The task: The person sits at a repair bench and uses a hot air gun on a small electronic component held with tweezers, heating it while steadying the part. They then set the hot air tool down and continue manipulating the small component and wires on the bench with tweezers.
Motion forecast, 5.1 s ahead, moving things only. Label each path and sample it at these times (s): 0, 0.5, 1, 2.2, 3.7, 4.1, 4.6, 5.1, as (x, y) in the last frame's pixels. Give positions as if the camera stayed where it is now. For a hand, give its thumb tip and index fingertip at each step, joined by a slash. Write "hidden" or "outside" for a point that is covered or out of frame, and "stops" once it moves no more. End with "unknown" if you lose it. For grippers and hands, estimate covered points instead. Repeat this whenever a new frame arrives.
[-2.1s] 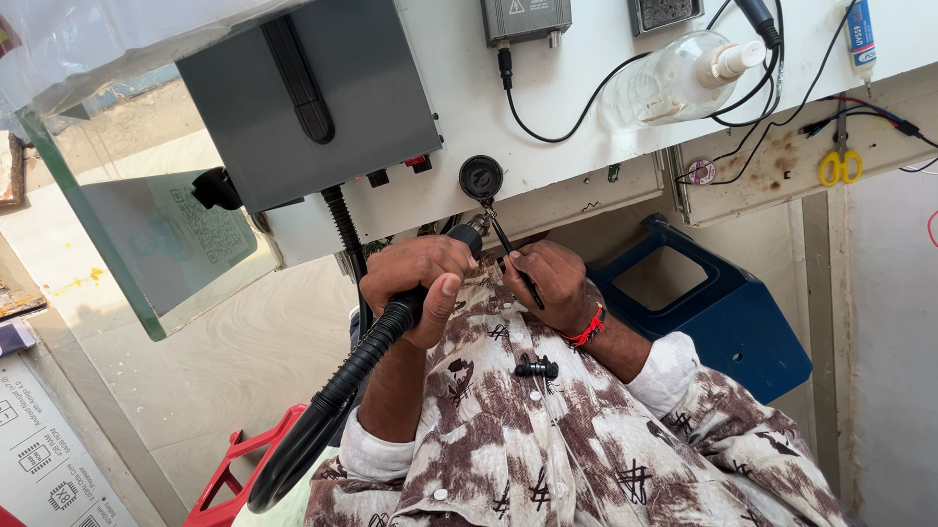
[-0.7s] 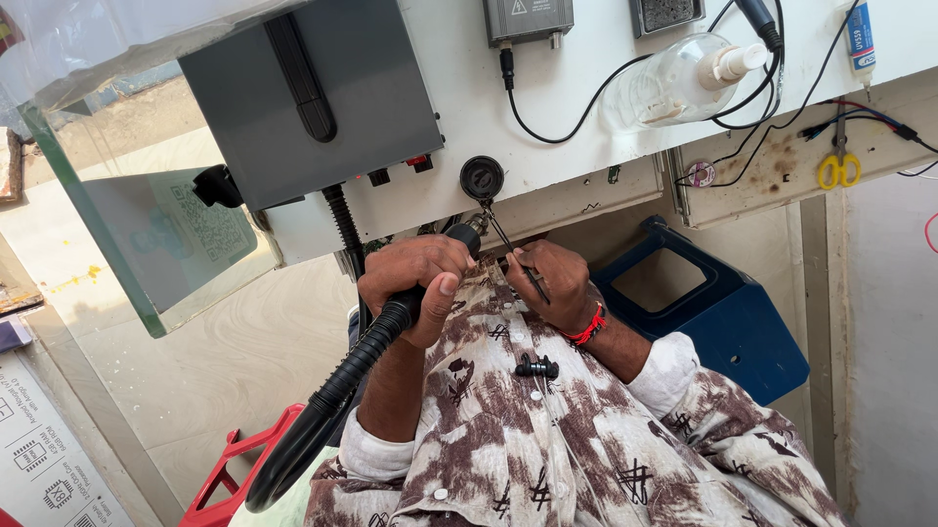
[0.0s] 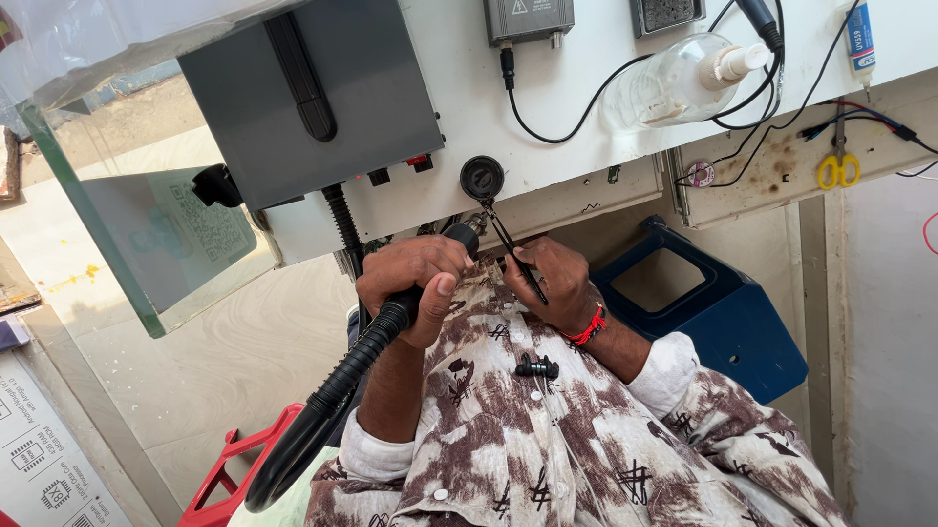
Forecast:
black tweezers: (517, 259) (516, 258) (518, 255) (533, 256) (497, 279) stops
right hand: (509, 258)/(521, 254) (508, 258)/(518, 258) (510, 255)/(517, 254) (555, 269)/(544, 253) (495, 284)/(492, 288) stops

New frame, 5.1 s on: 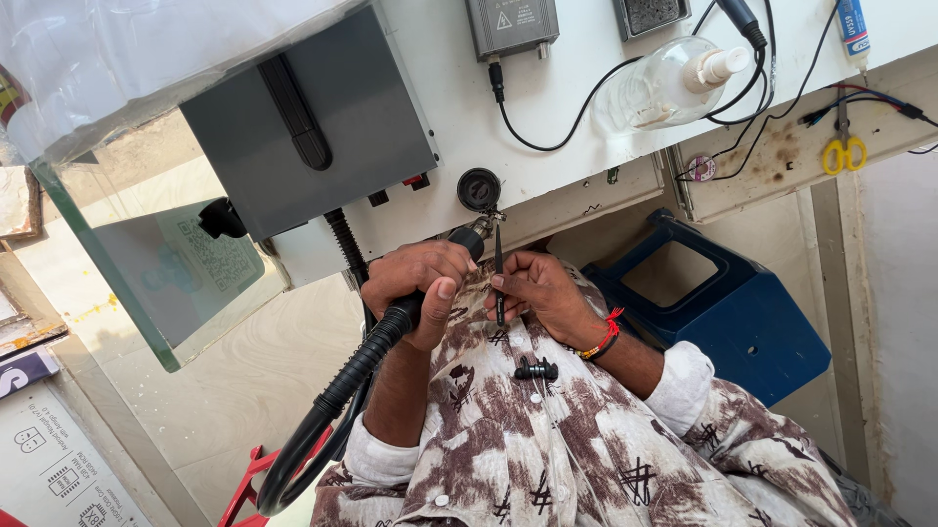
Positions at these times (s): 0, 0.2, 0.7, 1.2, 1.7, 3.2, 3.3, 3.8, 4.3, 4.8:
black hot air gun with hose: (435, 274) (435, 272) (433, 271) (433, 270) (432, 269) (431, 269) (425, 270) (425, 274) (444, 267) (494, 289)
black tweezers: (498, 272) (498, 272) (500, 271) (500, 269) (500, 267) (500, 267) (499, 267) (495, 272) (495, 294) (549, 310)
left hand: (450, 274)/(444, 297) (451, 274)/(442, 296) (451, 270)/(444, 292) (451, 269)/(444, 292) (449, 267)/(445, 292) (446, 269)/(440, 293) (440, 269)/(435, 293) (434, 275)/(434, 295) (387, 322)/(409, 312) (454, 319)/(451, 283)
right hand: (498, 277)/(503, 284) (497, 278)/(502, 284) (498, 276)/(504, 282) (497, 277)/(505, 281) (497, 276)/(507, 279) (497, 276)/(504, 279) (497, 277)/(504, 279) (492, 282)/(500, 285) (495, 305)/(500, 305) (540, 324)/(522, 307)

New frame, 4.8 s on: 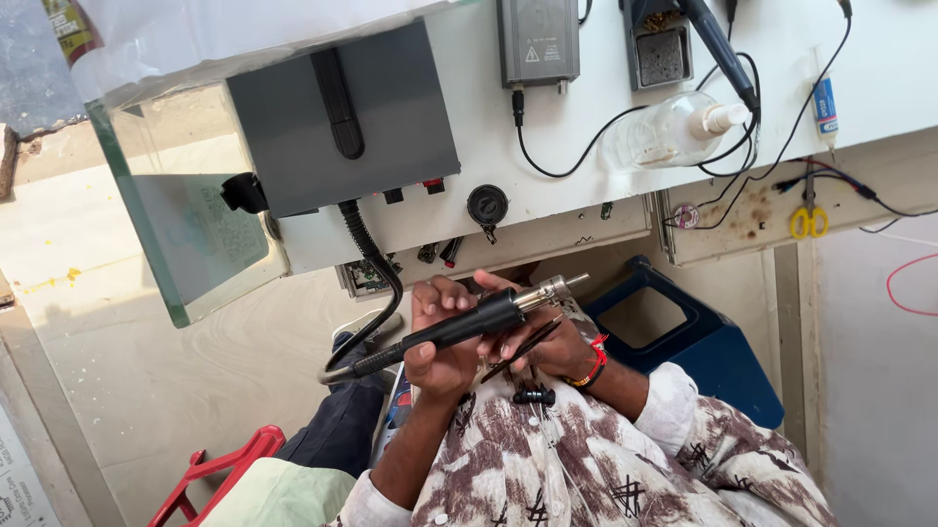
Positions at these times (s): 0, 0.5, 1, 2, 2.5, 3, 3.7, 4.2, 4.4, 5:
black hot air gun with hose: (472, 321) (533, 320) (527, 315) (481, 258) stops
black tweezers: (523, 348) (589, 325) (564, 303) (577, 277) (583, 277) (575, 282) (568, 283) (554, 295) (546, 291) (572, 284)
left hand: (429, 346)/(430, 310) (530, 428)/(529, 418) (549, 341)/(548, 320) (509, 251)/(497, 244) (507, 247)/(498, 240) (507, 250)/(498, 243) (505, 248)/(495, 248) (505, 249)/(498, 245) stops
right hand: (513, 361)/(497, 342) (589, 344)/(579, 343) (571, 324)/(565, 325) (569, 294)/(565, 289) (573, 296)/(568, 290) (568, 297)/(564, 291) (562, 298)/(557, 292) (549, 307)/(541, 299) (550, 308)/(549, 267) (573, 320)/(569, 282)

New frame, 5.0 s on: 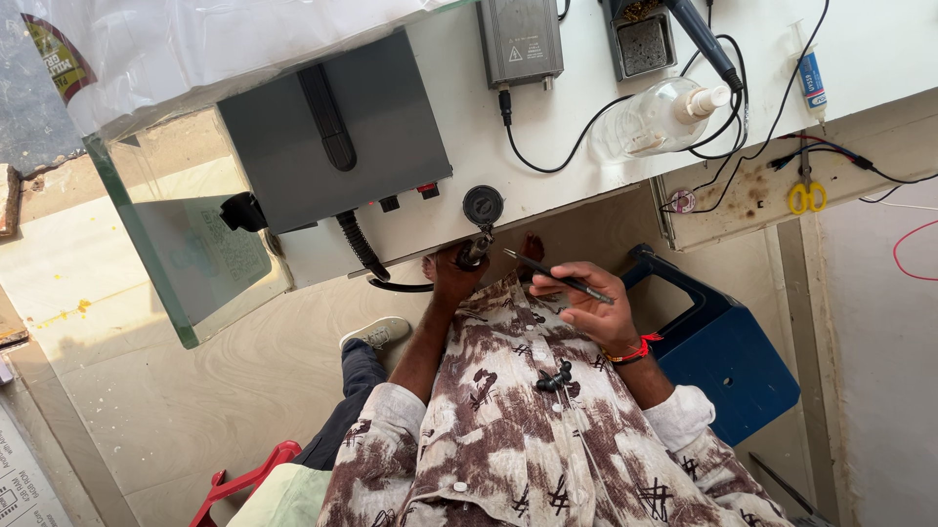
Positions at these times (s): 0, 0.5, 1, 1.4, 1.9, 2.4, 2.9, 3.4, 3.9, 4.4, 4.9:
black tweezers: (561, 278) (565, 266) (529, 287) (532, 283) (514, 291) (510, 289) stops
right hand: (564, 313)/(559, 276) (565, 269)/(563, 259) (523, 289)/(530, 277) (529, 288)/(539, 278) (511, 295)/(523, 296) (505, 291)/(518, 292) stops

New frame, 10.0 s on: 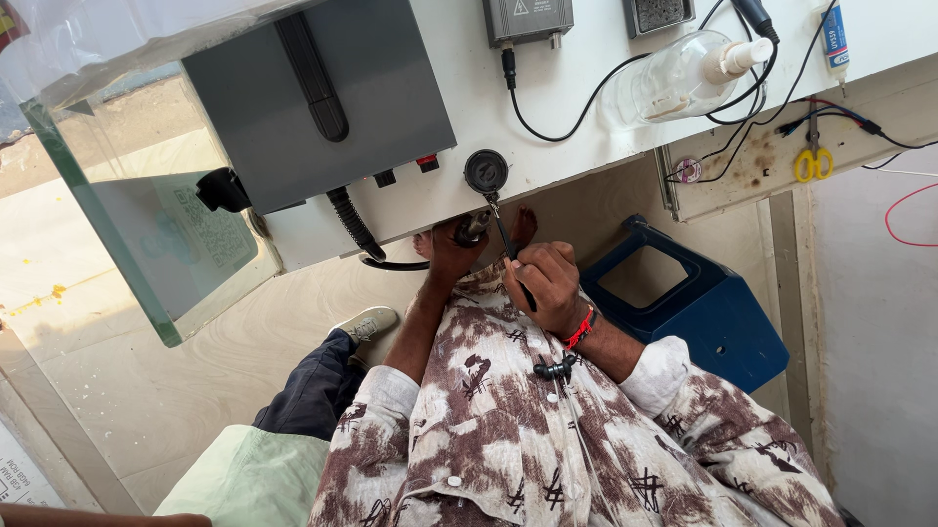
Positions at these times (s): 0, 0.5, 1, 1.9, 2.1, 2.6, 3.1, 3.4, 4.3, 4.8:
right hand: (506, 263)/(516, 270) (509, 262)/(519, 270) (511, 264)/(524, 271) (511, 260)/(525, 268) (515, 262)/(529, 270) stops

